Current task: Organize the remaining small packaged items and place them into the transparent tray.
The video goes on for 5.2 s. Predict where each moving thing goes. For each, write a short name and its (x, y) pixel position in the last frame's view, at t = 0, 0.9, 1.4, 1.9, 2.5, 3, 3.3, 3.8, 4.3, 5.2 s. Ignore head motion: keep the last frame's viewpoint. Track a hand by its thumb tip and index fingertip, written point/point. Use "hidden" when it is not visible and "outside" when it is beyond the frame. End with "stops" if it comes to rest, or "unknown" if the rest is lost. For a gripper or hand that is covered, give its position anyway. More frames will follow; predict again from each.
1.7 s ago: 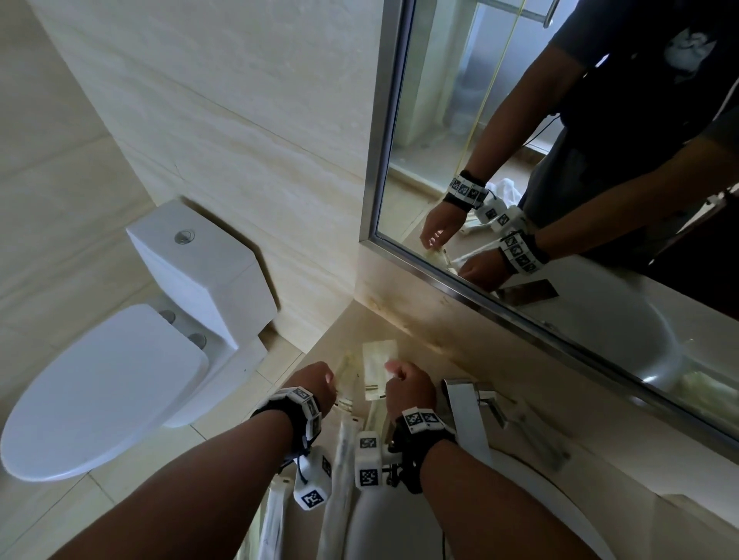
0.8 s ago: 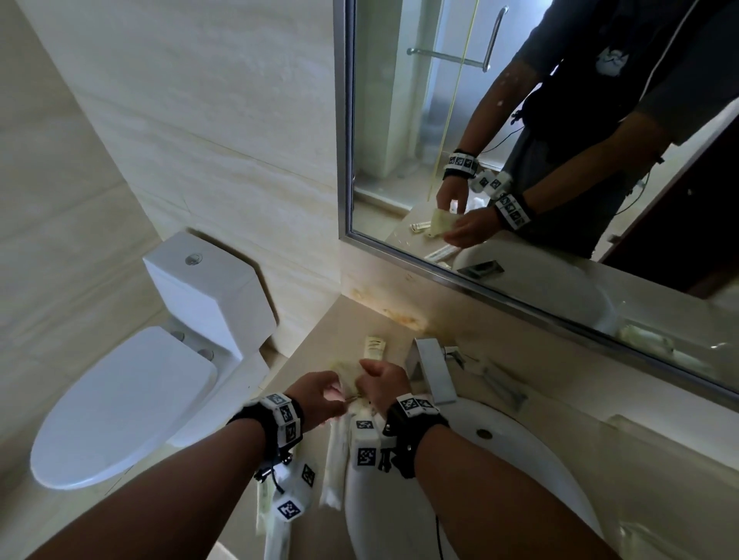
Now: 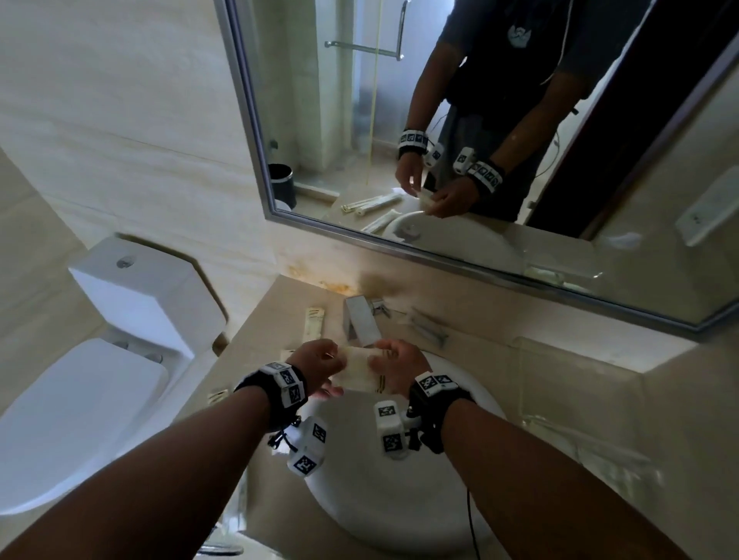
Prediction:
small cream square sachet: (359, 369) (505, 428) (603, 471) (610, 468) (598, 458) (605, 462) (605, 462) (596, 461) stops
small cream square sachet: (354, 371) (500, 430) (596, 472) (605, 468) hidden hidden hidden hidden hidden hidden
left hand: (344, 363)/(340, 363) (490, 407)/(492, 406) (579, 447)/(587, 447) (590, 459)/(590, 443) (585, 473)/(592, 464) (585, 486)/(590, 481) (584, 480)/(591, 475) (556, 442)/(555, 433) (420, 430)/(423, 420) (264, 439)/(271, 429)
right hand: (366, 358)/(374, 344) (522, 423)/(524, 404) (631, 480)/(626, 453) (638, 475)/(643, 463) (604, 462)/(609, 464) (597, 464)/(634, 467) (600, 472)/(635, 467) (589, 447)/(617, 426) (465, 416)/(467, 388) (336, 412)/(332, 392)

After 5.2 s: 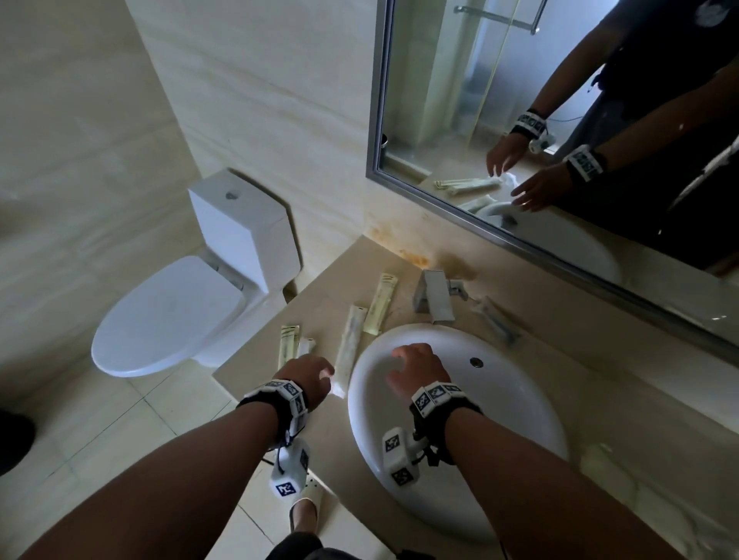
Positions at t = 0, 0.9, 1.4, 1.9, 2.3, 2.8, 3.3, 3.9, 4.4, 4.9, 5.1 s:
clear-wrapped white packet: (498, 321) (498, 321) (498, 321) (498, 321) (482, 316) (472, 322) (465, 329) (493, 361) (607, 440) (713, 543) (735, 556)
long cream striped packet: (380, 304) (380, 304) (380, 304) (380, 304) (380, 304) (384, 292) (386, 297) (422, 340) (527, 413) (610, 468) (620, 487)
left hand: (326, 375)/(332, 369) (399, 334)/(403, 330) (395, 326)/(399, 327) (390, 314)/(393, 316) (390, 311)/(392, 310) (391, 312)/(391, 308) (385, 307)/(380, 296) (436, 344)/(421, 344) (551, 416)/(531, 423) (623, 474)/(613, 469) (644, 491)/(630, 483)
right hand: (396, 372)/(394, 354) (455, 370)/(463, 363) (484, 345)/(492, 337) (488, 329)/(495, 309) (487, 330)/(492, 318) (477, 332)/(482, 330) (468, 340)/(475, 337) (487, 358)/(492, 379) (618, 428)/(585, 458) (697, 539)/(678, 551) outside

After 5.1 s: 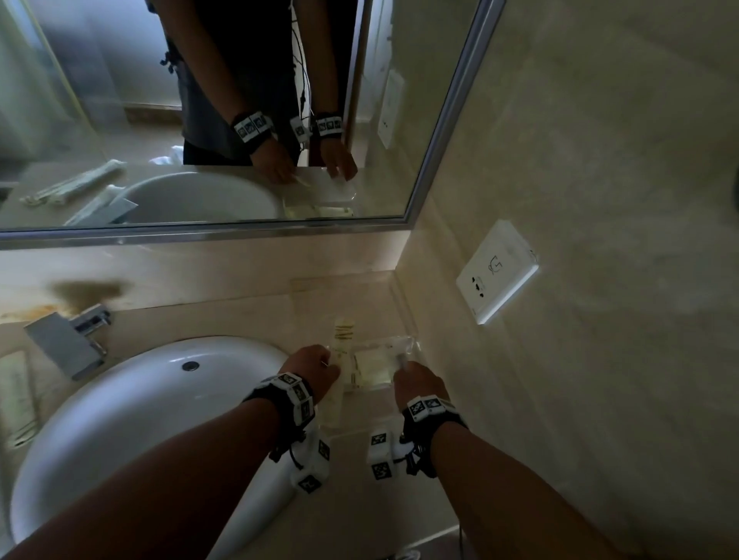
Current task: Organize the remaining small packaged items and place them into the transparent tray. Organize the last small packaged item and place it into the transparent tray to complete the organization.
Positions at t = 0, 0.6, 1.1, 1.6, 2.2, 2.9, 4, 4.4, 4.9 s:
long cream striped packet: (337, 372) (332, 369) (333, 372) (350, 379) (345, 373) (346, 376) (366, 403) (355, 410) (355, 410)
left hand: (338, 367)/(327, 370) (327, 370)/(323, 376) (328, 372)/(326, 374) (342, 378)/(339, 380) (337, 377)/(335, 377) (332, 374)/(338, 365) (338, 410)/(346, 405) (320, 396)/(330, 392) (190, 402)/(207, 391)
right hand: (406, 371)/(401, 370) (412, 364)/(413, 368) (401, 367)/(422, 348) (403, 392)/(402, 381) (392, 398)/(394, 388) (378, 386)/(373, 355) (388, 416)/(382, 404) (386, 401)/(380, 403) (264, 388)/(257, 387)

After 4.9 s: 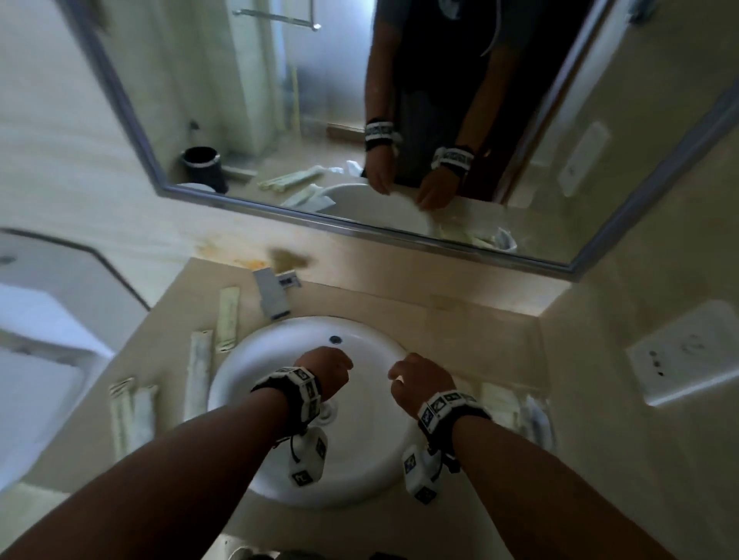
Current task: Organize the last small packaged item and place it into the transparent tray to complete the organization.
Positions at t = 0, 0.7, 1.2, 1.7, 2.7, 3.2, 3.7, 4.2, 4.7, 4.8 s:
long cream striped packet: (227, 319) (227, 319) (227, 319) (223, 309) (178, 320) (206, 333) (293, 330) (369, 377) (459, 420) (465, 427)
long cream striped packet: (121, 417) (121, 417) (121, 417) (122, 414) (121, 360) (189, 323) (289, 329) (367, 375) (459, 422) (465, 429)
left hand: (341, 366)/(352, 362) (153, 387)/(151, 392) (117, 399)/(117, 391) (130, 400)/(115, 381) (131, 342)/(123, 352) (182, 327)/(189, 321) (280, 330)/(285, 319) (350, 353)/(349, 342) (432, 416)/(434, 408) (441, 422)/(441, 413)
right hand: (396, 379)/(388, 376) (223, 367)/(226, 370) (206, 344)/(219, 339) (208, 334)/(217, 333) (188, 327)/(198, 338) (220, 336)/(224, 341) (303, 348)/(299, 343) (397, 386)/(387, 369) (492, 432)/(485, 414) (504, 436)/(496, 419)

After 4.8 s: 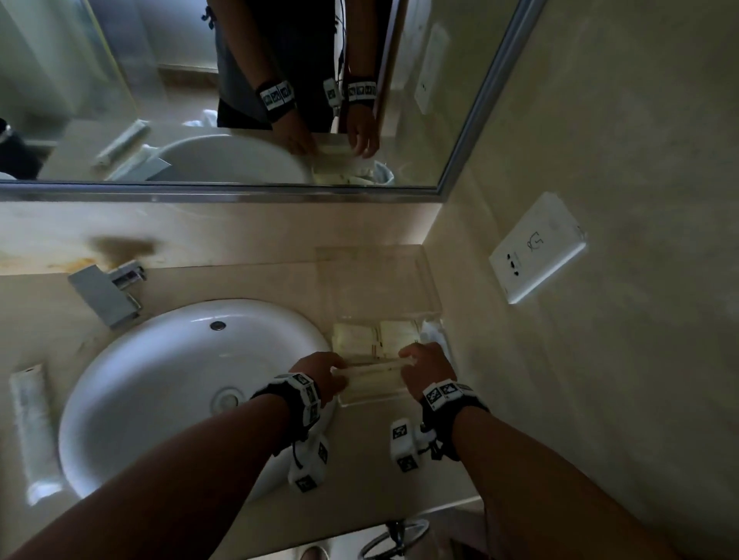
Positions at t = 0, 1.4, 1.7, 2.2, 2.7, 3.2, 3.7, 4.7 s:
long white toothbrush packet: (35, 433) (35, 433) (35, 433) (35, 433) (35, 433) (35, 433) (35, 433) (21, 426)
left hand: (347, 377)/(347, 368) (356, 378)/(356, 358) (354, 376)/(356, 355) (308, 361)/(307, 347) (110, 414)/(125, 403) outside outside outside
right hand: (409, 369)/(401, 355) (391, 391)/(391, 370) (405, 382)/(405, 364) (379, 366)/(374, 347) (208, 383)/(204, 372) (48, 451)/(50, 437) (26, 463)/(38, 438) (23, 456)/(24, 412)

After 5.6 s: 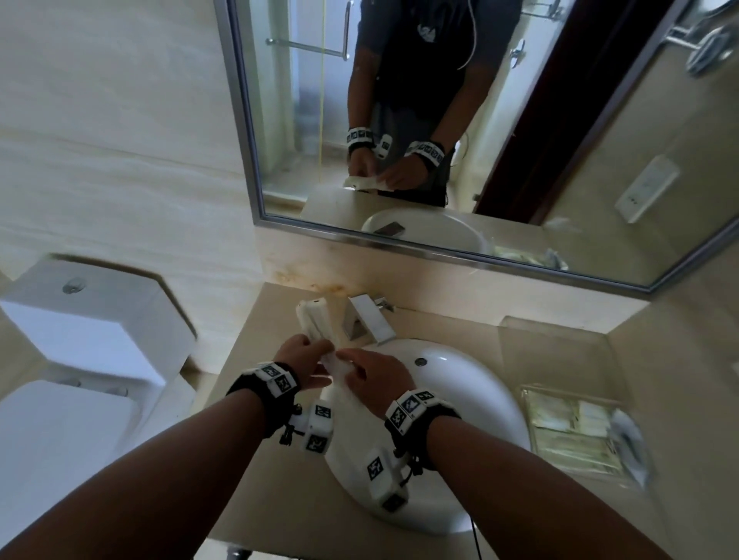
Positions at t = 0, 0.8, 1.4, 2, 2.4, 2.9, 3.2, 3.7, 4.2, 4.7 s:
long white toothbrush packet: (328, 349) (453, 346) (545, 408) (580, 447) (571, 451) (572, 452) (577, 453) (580, 455) (577, 451) (574, 450)
long white toothbrush packet: (320, 349) (449, 344) (546, 409) (583, 451) (574, 457) (575, 459) (580, 461) (583, 463) (580, 458) (577, 457)
left hand: (332, 348)/(329, 352) (464, 347)/(463, 353) (535, 388)/(519, 393) (570, 440)/(556, 428) (554, 438)/(541, 440) (555, 436)/(543, 431) (580, 462)/(565, 434) (564, 452)/(571, 431) (562, 452)/(561, 425) (565, 449)/(556, 423)
right hand: (348, 368)/(338, 350) (476, 383)/(471, 347) (585, 426)/(562, 402) (627, 451)/(610, 442) (613, 460)/(605, 434) (621, 467)/(603, 438) (618, 467)/(602, 443) (621, 477)/(608, 442) (611, 468)/(599, 442) (612, 469)/(603, 440)

